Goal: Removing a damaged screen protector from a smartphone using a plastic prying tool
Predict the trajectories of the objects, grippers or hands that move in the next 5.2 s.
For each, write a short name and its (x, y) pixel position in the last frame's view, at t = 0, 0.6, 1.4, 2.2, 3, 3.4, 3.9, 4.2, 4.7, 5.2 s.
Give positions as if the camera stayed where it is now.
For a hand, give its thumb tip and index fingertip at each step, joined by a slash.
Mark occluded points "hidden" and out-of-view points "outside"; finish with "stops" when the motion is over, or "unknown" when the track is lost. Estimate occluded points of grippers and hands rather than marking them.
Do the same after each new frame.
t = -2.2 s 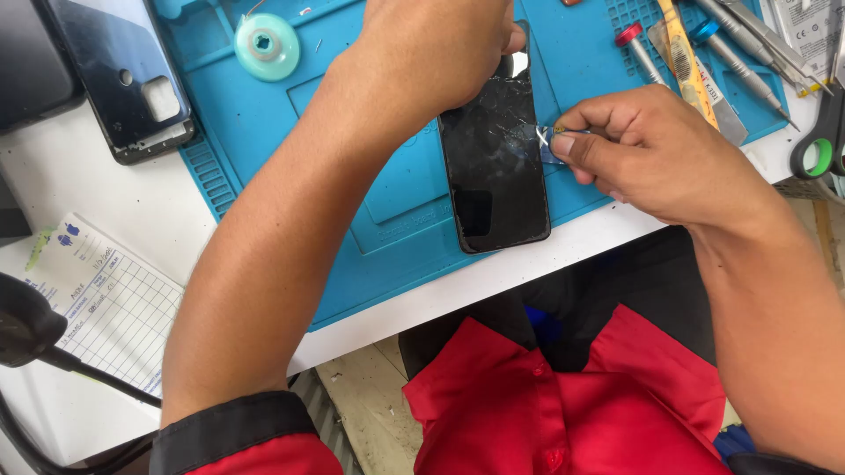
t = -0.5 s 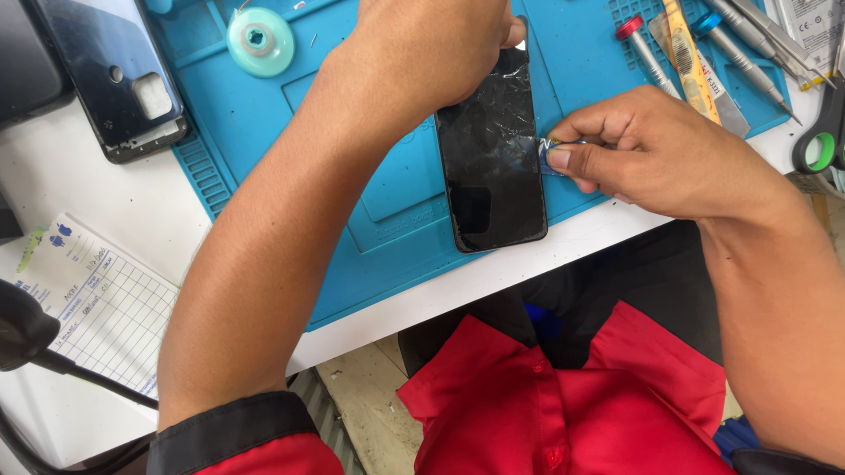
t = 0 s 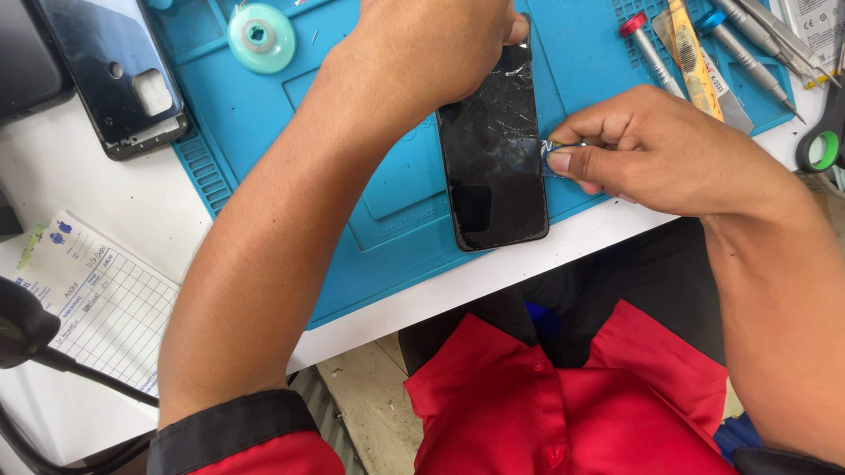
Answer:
thin blue plastic prying tool: (549, 157) (548, 162) (547, 167) (547, 173) (547, 180) (548, 184) (547, 191) (547, 192) (548, 200) (547, 206)
right hand: (552, 160)/(560, 183) (551, 166)/(569, 193) (551, 174)/(574, 202) (551, 179)/(576, 206) (552, 189)/(581, 215) (552, 193)/(589, 220) (550, 200)/(589, 228) (550, 201)/(589, 231) (548, 208)/(594, 236) (550, 214)/(594, 241)

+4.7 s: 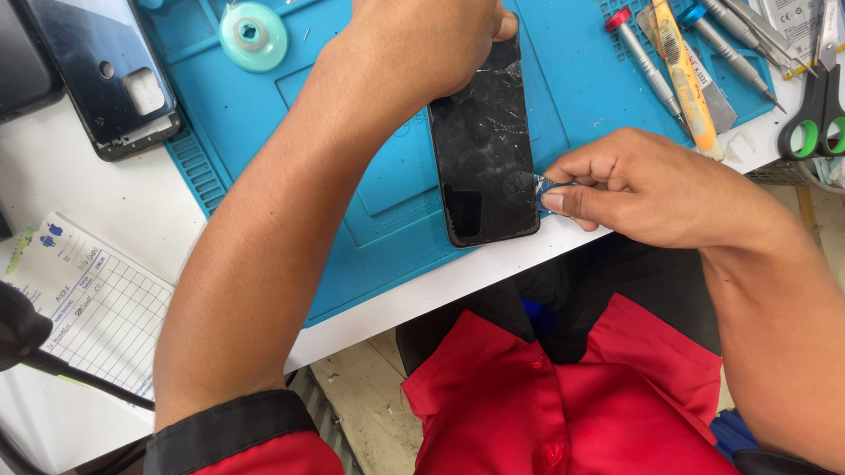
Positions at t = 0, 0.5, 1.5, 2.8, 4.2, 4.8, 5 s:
black smartphone with cracked screen: (479, 131) (479, 130) (478, 131) (478, 129) (488, 119) (502, 114) (495, 123)
thin blue plastic prying tool: (543, 193) (542, 198) (542, 207) (539, 229) (609, 167) (616, 151) (613, 153)
left hand: (497, 23)/(470, 38) (503, 22)/(470, 31) (501, 25)/(475, 35) (474, 27)/(475, 43) (473, 21)/(421, 26) (474, 108)/(461, 32) (480, 111)/(463, 21)
right hand: (543, 200)/(588, 227) (544, 207)/(589, 232) (544, 215)/(592, 244) (540, 236)/(571, 274) (575, 204)/(605, 148) (589, 193)/(601, 134) (587, 193)/(599, 132)

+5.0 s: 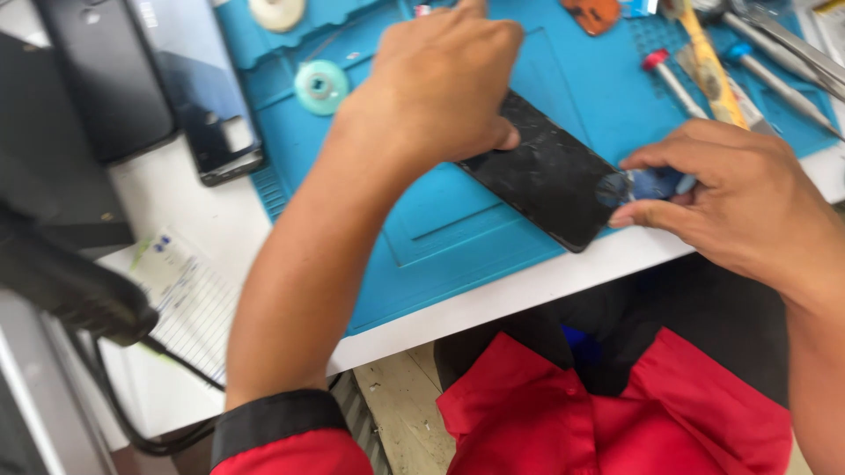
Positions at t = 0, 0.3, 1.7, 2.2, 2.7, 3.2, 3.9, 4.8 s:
thin blue plastic prying tool: (642, 186) (641, 182) (640, 181) (638, 180) (642, 191) (637, 196) (632, 200) (627, 205)
left hand: (511, 146)/(497, 67) (542, 137)/(498, 80) (471, 172)/(519, 98) (464, 206)/(512, 74) (476, 216)/(508, 88) (478, 216)/(509, 89) (475, 216)/(505, 81) (473, 216)/(503, 81)
right hand: (615, 223)/(628, 165) (613, 217)/(628, 163) (611, 211)/(626, 161) (640, 180)/(625, 161) (639, 183)/(632, 178) (639, 194)/(636, 169) (635, 198)/(674, 174) (626, 209)/(673, 189)

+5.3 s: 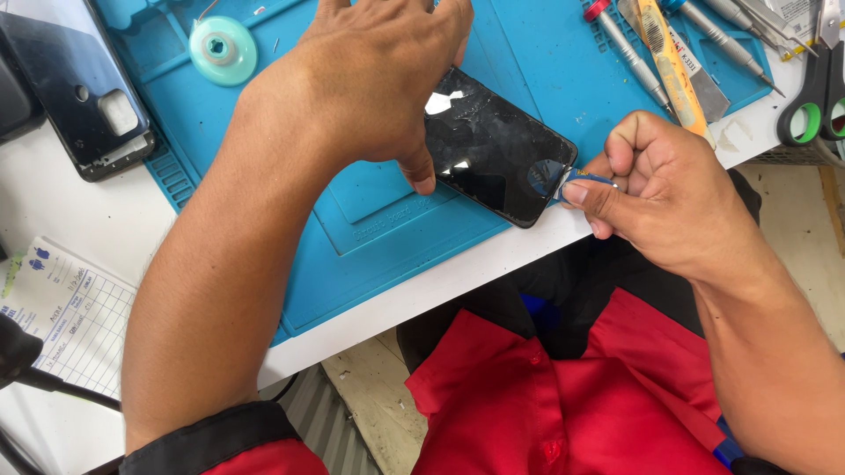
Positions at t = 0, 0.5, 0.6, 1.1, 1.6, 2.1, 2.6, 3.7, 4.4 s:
thin blue plastic prying tool: (569, 183) (568, 188) (568, 188) (566, 191) (563, 199) (559, 204) (554, 210) (558, 209) (603, 142)
left hand: (417, 199)/(438, 54) (417, 199)/(438, 54) (416, 198)/(438, 56) (418, 198)/(438, 60) (418, 194)/(440, 58) (418, 195)/(440, 60) (419, 195)/(442, 61) (425, 196)/(441, 58) (477, 206)/(427, 68)
right hand: (569, 189)/(620, 172) (564, 197)/(617, 182) (565, 195)/(611, 179) (568, 187)/(567, 198) (563, 199)/(560, 204) (561, 207)/(560, 204) (554, 214)/(553, 221) (562, 198)/(557, 212) (616, 128)/(602, 143)

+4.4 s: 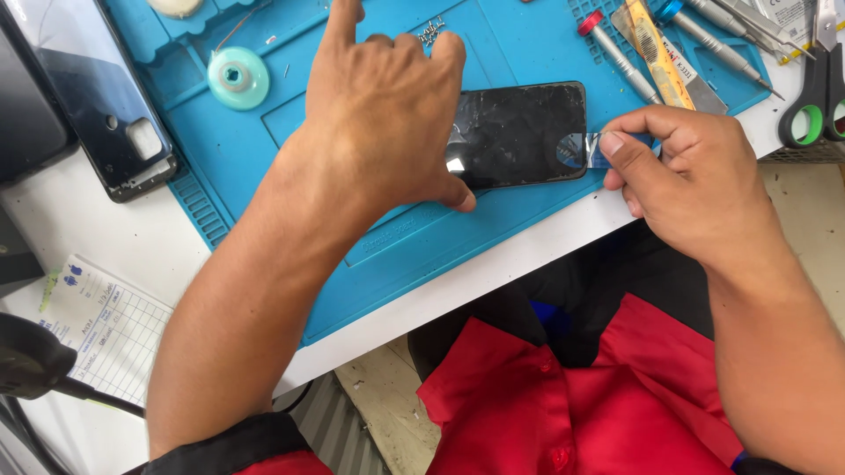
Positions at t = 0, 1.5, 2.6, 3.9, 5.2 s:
thin blue plastic prying tool: (598, 150) (595, 152) (584, 176) (570, 176) (554, 177)
left hand: (477, 215)/(424, 87) (466, 209)/(450, 83) (466, 200)/(448, 91) (468, 200)/(450, 88) (469, 199)/(448, 84)
right hand: (610, 137)/(597, 152) (604, 139)/(599, 168) (593, 166)/(595, 212) (573, 175)/(570, 211) (553, 179)/(553, 220)

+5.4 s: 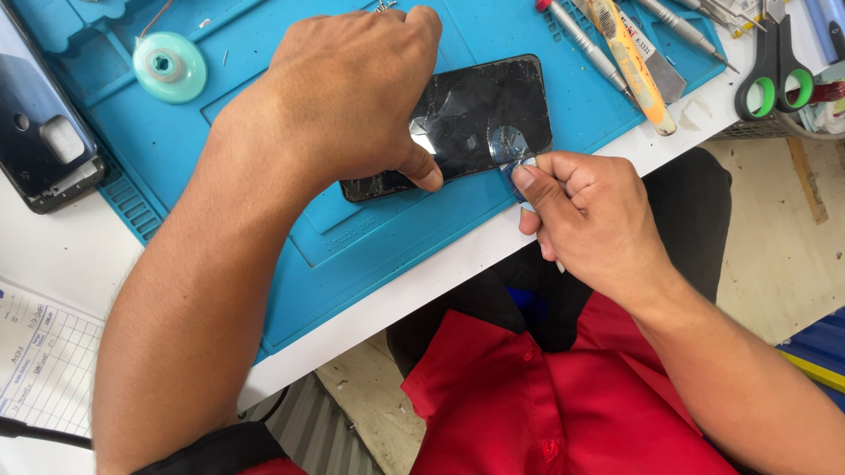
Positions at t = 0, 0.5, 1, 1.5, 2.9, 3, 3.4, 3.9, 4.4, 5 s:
thin blue plastic prying tool: (518, 166) (515, 166) (510, 167) (506, 168) (498, 171) (501, 171) (504, 174) (504, 172) (528, 168) (547, 133)
right hand: (518, 169)/(522, 213) (512, 172)/(535, 222) (506, 172)/(531, 228) (503, 174)/(524, 227) (493, 178)/(522, 227) (498, 175)/(518, 226) (502, 183)/(510, 216) (501, 185)/(518, 223) (535, 168)/(538, 204) (555, 133)/(558, 152)

